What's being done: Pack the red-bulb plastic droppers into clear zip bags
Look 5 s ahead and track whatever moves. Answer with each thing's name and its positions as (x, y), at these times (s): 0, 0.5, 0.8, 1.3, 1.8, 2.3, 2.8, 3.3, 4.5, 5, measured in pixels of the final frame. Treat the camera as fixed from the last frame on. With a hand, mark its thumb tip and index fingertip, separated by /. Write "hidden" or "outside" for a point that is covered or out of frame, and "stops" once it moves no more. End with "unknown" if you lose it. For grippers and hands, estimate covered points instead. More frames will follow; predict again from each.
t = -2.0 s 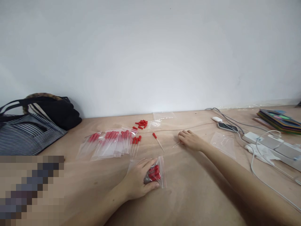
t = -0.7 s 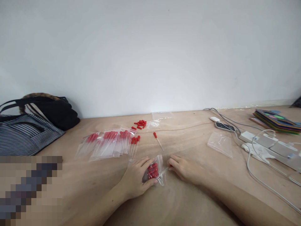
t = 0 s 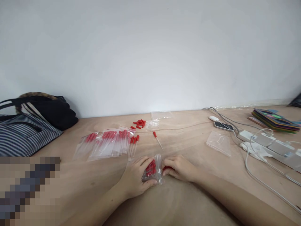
clear zip bag with red droppers: (149, 170) (149, 170) (149, 170) (149, 170) (149, 170) (149, 170) (150, 170) (150, 170) (151, 166) (149, 158)
red-bulb plastic dropper: (160, 169) (156, 171) (153, 173) hidden hidden hidden hidden hidden hidden hidden
red-bulb plastic dropper: (158, 139) (158, 139) (158, 139) (158, 139) (161, 141) (173, 154) (169, 167) (160, 176) (157, 170) hidden
left hand: (156, 182)/(156, 160) (157, 182)/(155, 161) (156, 183)/(155, 160) (155, 182)/(155, 159) (153, 184)/(155, 159) (153, 183)/(154, 159) (154, 183)/(155, 160) (155, 184)/(155, 160) (159, 175)/(156, 157) (163, 159)/(157, 146)
right hand: (162, 173)/(163, 172) (162, 171)/(164, 168) (158, 173)/(160, 170) (159, 152)/(163, 149) (159, 137)/(160, 132) (175, 148)/(175, 140) (175, 166)/(173, 164) (167, 177)/(168, 176) (161, 169)/(165, 166) (163, 158)/(162, 150)

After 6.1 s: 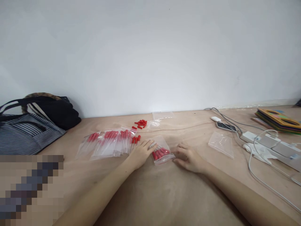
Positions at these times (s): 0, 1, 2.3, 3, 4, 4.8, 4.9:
clear zip bag with red droppers: (159, 150) (156, 147) (156, 145) (154, 146) (155, 144) (149, 147) (149, 147)
left hand: (149, 152)/(158, 148) (150, 157)/(151, 159) (155, 157)/(158, 157) (149, 155)/(148, 157) (124, 144)/(123, 140) (125, 144)/(129, 138) (126, 144)/(129, 138)
right hand: (174, 161)/(171, 156) (165, 155)/(164, 156) (162, 155)/(160, 158) (165, 156)/(163, 153) (160, 130)/(160, 132) (155, 143)/(156, 139) (158, 145)/(158, 143)

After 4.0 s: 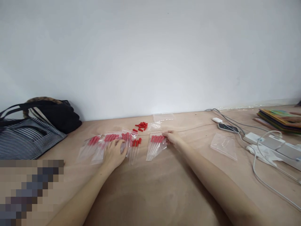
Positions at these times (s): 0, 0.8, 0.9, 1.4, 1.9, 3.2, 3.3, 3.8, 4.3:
clear zip bag with red droppers: (157, 146) (151, 148) stops
clear zip bag: (224, 146) (224, 146) (224, 146) (224, 146) (224, 146) (213, 152) (212, 153) (209, 158) (153, 150)
red-bulb plastic dropper: (138, 148) (138, 148) (138, 148) (138, 148) (138, 148) (137, 146) (137, 146) (136, 147) (135, 140)
red-bulb plastic dropper: hidden hidden hidden (135, 150) (135, 150) (134, 147) (134, 147) (134, 145) (134, 140)
red-bulb plastic dropper: hidden hidden hidden (133, 150) (133, 150) (132, 148) (132, 147) (132, 147) (132, 139)
red-bulb plastic dropper: hidden hidden hidden (131, 150) (131, 150) (130, 147) (131, 147) (131, 145) (132, 137)
left hand: (125, 146)/(124, 143) (126, 147)/(130, 140) (127, 147)/(130, 140) (125, 148)/(127, 142) (130, 147)/(129, 147) (136, 148)/(129, 147) (136, 148)/(129, 149) (132, 151)/(131, 147) (133, 146)/(133, 148)
right hand: (161, 131)/(161, 133) (156, 145)/(157, 141) (159, 147)/(159, 145) (163, 145)/(162, 145) (163, 137)/(159, 136) (191, 151)/(189, 150) (194, 147)/(193, 147) (201, 146)/(204, 147) (161, 143)/(162, 145)

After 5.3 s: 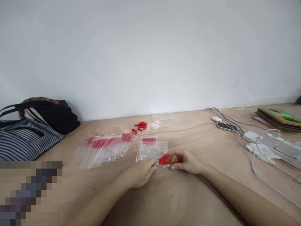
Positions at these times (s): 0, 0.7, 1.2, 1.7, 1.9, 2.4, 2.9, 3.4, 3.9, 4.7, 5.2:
clear zip bag: (153, 151) (153, 151) (153, 150) (147, 134) (142, 135) (149, 166) (149, 167) (144, 167) stops
red-bulb plastic dropper: (162, 160) (179, 144) (161, 142) (162, 133) (158, 138) (177, 149) (179, 161) (171, 165) (154, 168) (143, 171) (143, 171)
red-bulb plastic dropper: (158, 161) (157, 167) (157, 167) (157, 167) (157, 167) (157, 167) (157, 167) (157, 167) (157, 166) (158, 166) (164, 159)
red-bulb plastic dropper: (156, 164) (155, 170) stops
left hand: (156, 168)/(154, 174) (154, 172)/(155, 168) (155, 172)/(156, 169) (148, 146)/(144, 142) (141, 136)/(142, 138) (149, 180)/(156, 160) (163, 193)/(166, 150) (157, 189)/(158, 147) (156, 181)/(154, 145) (153, 179)/(154, 146) (152, 178)/(153, 146)
right hand: (171, 169)/(167, 157) (182, 146)/(180, 146) (158, 145)/(163, 147) (165, 137)/(162, 139) (163, 141)/(160, 144) (179, 151)/(179, 154) (181, 163)/(181, 165) (174, 167)/(173, 168) (157, 171)/(152, 170) (162, 169)/(162, 164) (168, 159)/(169, 159)

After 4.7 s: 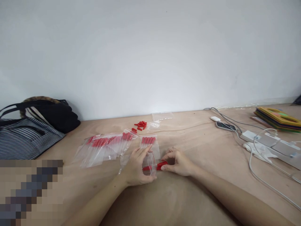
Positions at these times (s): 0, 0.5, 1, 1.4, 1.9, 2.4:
red-bulb plastic dropper: (158, 164) (164, 157) (165, 159) (149, 164) (143, 166) (143, 168)
red-bulb plastic dropper: (154, 169) (154, 169) (154, 169) (154, 166) (154, 163) (160, 161)
left hand: (152, 177)/(153, 145) (152, 176)/(153, 145) (152, 175)/(153, 145) (153, 174)/(154, 146) (154, 181)/(154, 148) (153, 185)/(151, 152)
right hand: (161, 168)/(162, 163) (168, 158)/(169, 158) (169, 159)/(170, 159) (150, 165)/(153, 163) (161, 167)/(161, 161) (168, 160)/(168, 160)

